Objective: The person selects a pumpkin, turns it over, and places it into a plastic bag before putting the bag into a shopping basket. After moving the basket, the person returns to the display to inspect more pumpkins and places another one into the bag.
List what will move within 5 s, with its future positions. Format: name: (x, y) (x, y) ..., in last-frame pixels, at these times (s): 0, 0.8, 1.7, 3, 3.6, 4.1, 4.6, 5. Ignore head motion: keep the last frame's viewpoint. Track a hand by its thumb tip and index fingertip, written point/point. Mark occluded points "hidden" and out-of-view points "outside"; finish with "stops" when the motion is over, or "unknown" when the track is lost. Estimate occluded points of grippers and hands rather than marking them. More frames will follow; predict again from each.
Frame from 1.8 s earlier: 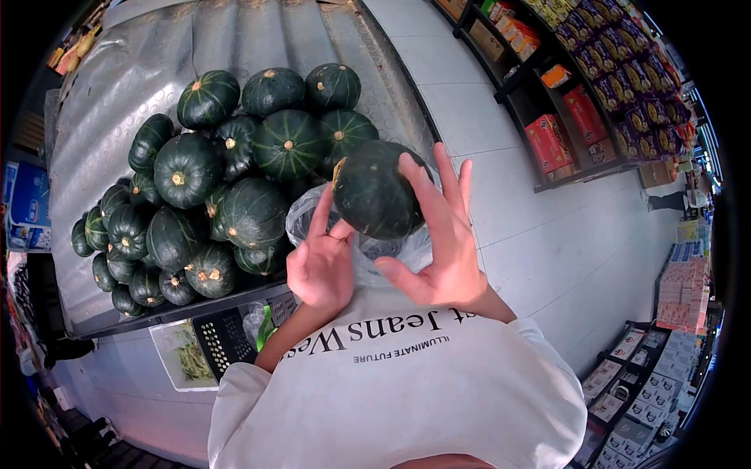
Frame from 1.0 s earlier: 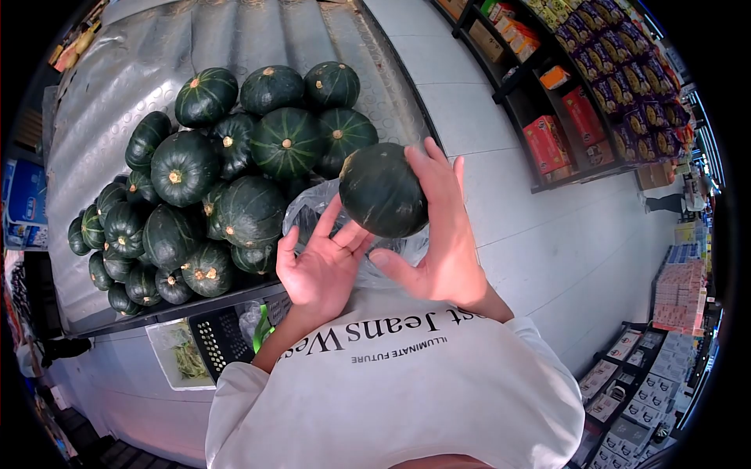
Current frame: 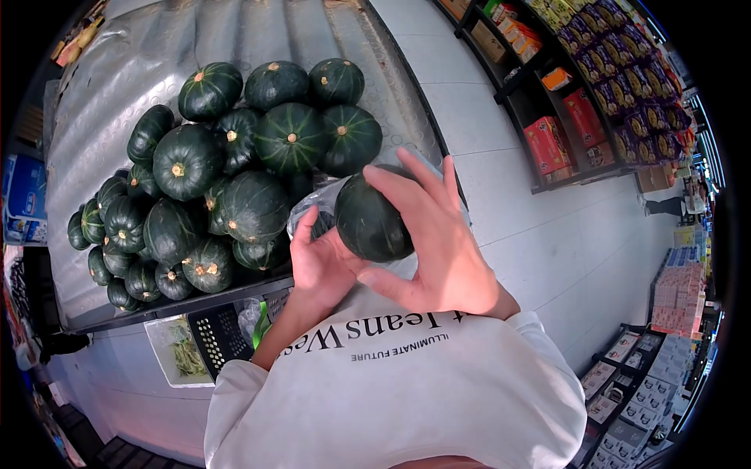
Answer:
dark green pumpkin: (381, 213) (388, 200) (386, 213) (248, 96) (231, 95) (241, 89) stops
clear plastic bag: (326, 208) (326, 208) (326, 208) (326, 208) (326, 208) (376, 208) (405, 189) (407, 187)
left hand: (311, 208)/(367, 198) (293, 208)/(360, 202) (286, 217)/(354, 204) (156, 156)/(205, 116) (181, 154)/(177, 127) (380, 230)/(388, 205) (393, 200)/(396, 178) (421, 211)/(416, 166)
right hand: (369, 273)/(375, 178) (378, 244)/(399, 153) (393, 202)/(402, 169) (233, 21)/(255, 39) (216, 60)/(228, 52) (345, 115)/(351, 114) (435, 198)/(439, 180) (425, 208)/(427, 171)

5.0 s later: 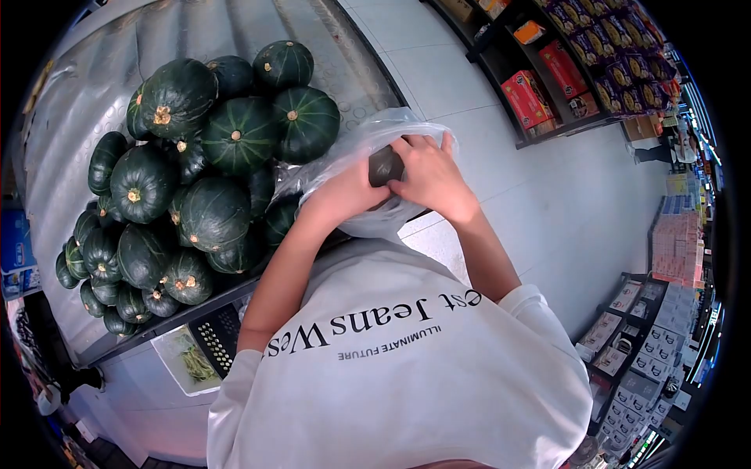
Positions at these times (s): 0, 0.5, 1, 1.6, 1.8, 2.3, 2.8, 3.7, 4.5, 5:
dark green pumpkin: (386, 169) (378, 170) (389, 172) (339, 178) (307, 190) (294, 207) (348, 236) (357, 240) (373, 228) (375, 219)
left hand: (390, 187)/(379, 140) (388, 181)/(371, 148) (376, 215)/(346, 141) (305, 187)/(337, 164) (292, 189)/(355, 175) (314, 194)/(348, 189) (328, 266)/(361, 201) (325, 266)/(349, 175) (374, 271)/(321, 143) (386, 250)/(309, 135)
right hand: (396, 182)/(393, 143) (380, 193)/(386, 137) (403, 213)/(388, 138) (402, 164)/(393, 143) (399, 181)/(390, 113) (337, 223)/(311, 141) (373, 225)/(305, 169) (384, 198)/(300, 163) (390, 200)/(313, 173) (389, 197)/(317, 166)

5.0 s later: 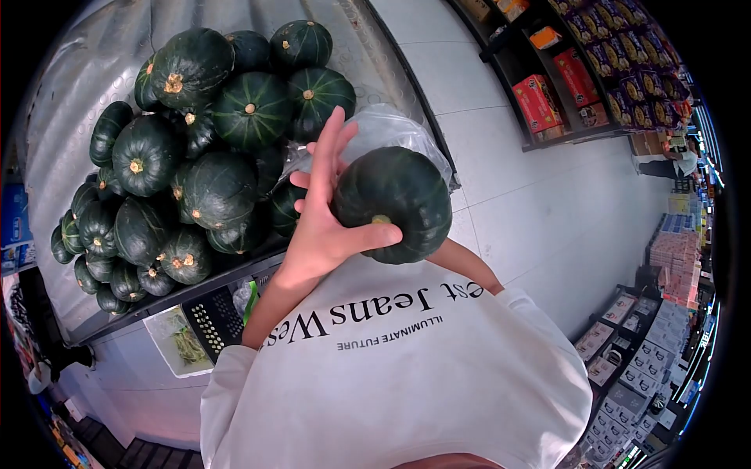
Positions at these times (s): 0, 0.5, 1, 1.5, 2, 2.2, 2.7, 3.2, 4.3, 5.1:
dark green pumpkin: (392, 204) (343, 235) (279, 254) (312, 262) (380, 232) (391, 220) (364, 218) (273, 235) (415, 243) (295, 228)
left hand: (403, 236)/(329, 113) (320, 232)/(275, 116) (285, 205)/(258, 126) (288, 243)/(255, 120) (357, 285)/(314, 87) (376, 267)/(326, 87) (330, 272)/(285, 80) (255, 212)/(266, 90) (405, 301)/(358, 86) (276, 182)/(273, 115)
right hand: (408, 182)/(332, 147) (387, 214)/(308, 156) (322, 274)/(299, 149) (353, 254)/(291, 146) (403, 222)/(320, 132) (374, 189)/(321, 136) (391, 202)/(316, 131) (319, 265)/(309, 122) (385, 208)/(373, 122) (321, 262)/(316, 157)

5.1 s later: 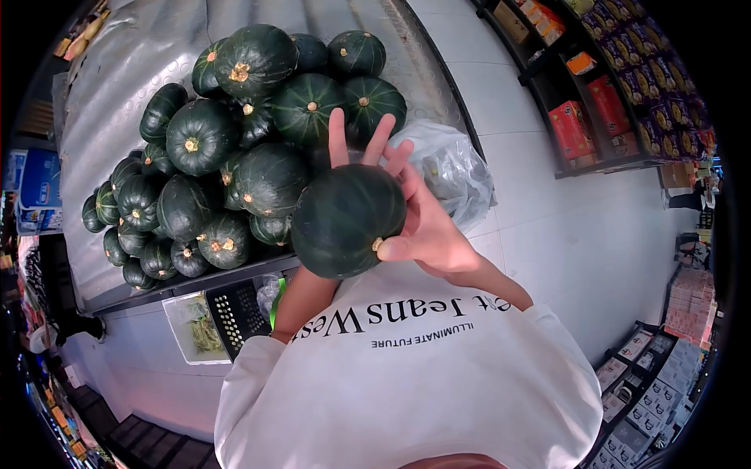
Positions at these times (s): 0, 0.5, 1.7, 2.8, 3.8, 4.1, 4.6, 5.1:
dark green pumpkin: (349, 220) (374, 210) (368, 187) (410, 249) (399, 257) (394, 245) (399, 257) (395, 235)
left hand: (338, 174)/(335, 115) (337, 201)/(341, 114) (305, 177)/(349, 150) (400, 262)/(386, 169) (378, 285)/(380, 189) (374, 290)/(347, 158) (384, 290)/(356, 152) (376, 277)/(336, 131)
right hand: (374, 252)/(373, 158) (417, 183)/(385, 153) (413, 173)/(387, 143) (429, 206)/(395, 218) (448, 233)/(371, 159) (406, 216)/(364, 170) (431, 229)/(365, 166) (416, 200)/(358, 173)

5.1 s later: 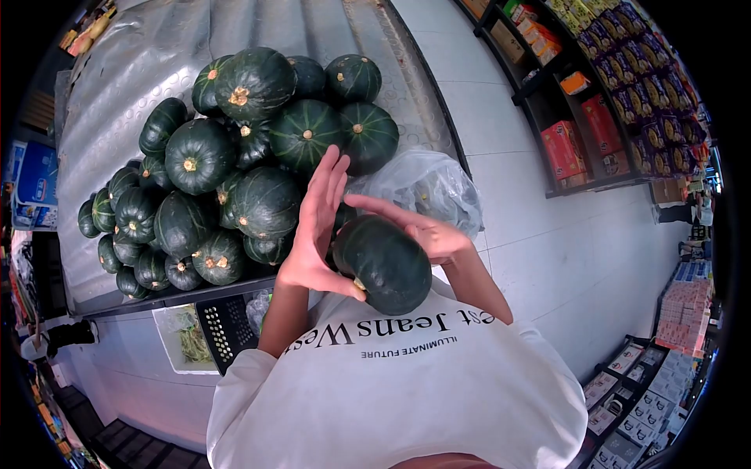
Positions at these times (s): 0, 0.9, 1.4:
dark green pumpkin: (383, 264) (330, 253) (230, 252)
left hand: (364, 302)/(330, 164) (316, 298)/(289, 194) (223, 292)/(186, 210)
right hand: (404, 232)/(349, 201) (359, 195)/(324, 227) (271, 245)/(249, 218)

